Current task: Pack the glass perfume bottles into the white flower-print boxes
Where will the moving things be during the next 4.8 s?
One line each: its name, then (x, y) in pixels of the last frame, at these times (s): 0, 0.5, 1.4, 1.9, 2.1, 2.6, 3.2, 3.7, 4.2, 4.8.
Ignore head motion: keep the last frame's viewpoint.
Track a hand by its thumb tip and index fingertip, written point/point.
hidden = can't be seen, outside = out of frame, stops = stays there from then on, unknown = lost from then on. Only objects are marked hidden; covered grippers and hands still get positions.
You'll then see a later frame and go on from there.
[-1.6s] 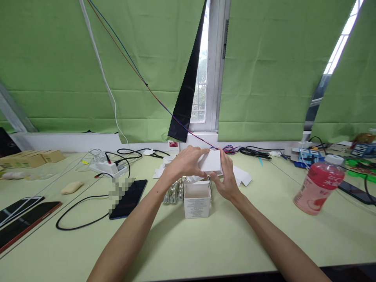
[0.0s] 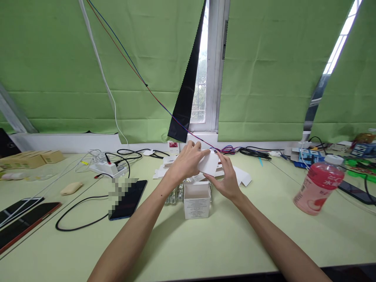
left hand: (198, 167)/(209, 153) (195, 164)/(210, 155) (197, 164)/(213, 156) (197, 162)/(213, 158) (198, 163)/(214, 158) (206, 172)/(221, 146) (213, 152)/(208, 145) (213, 150)/(213, 150) (214, 152)/(214, 150) (215, 151)/(217, 155)

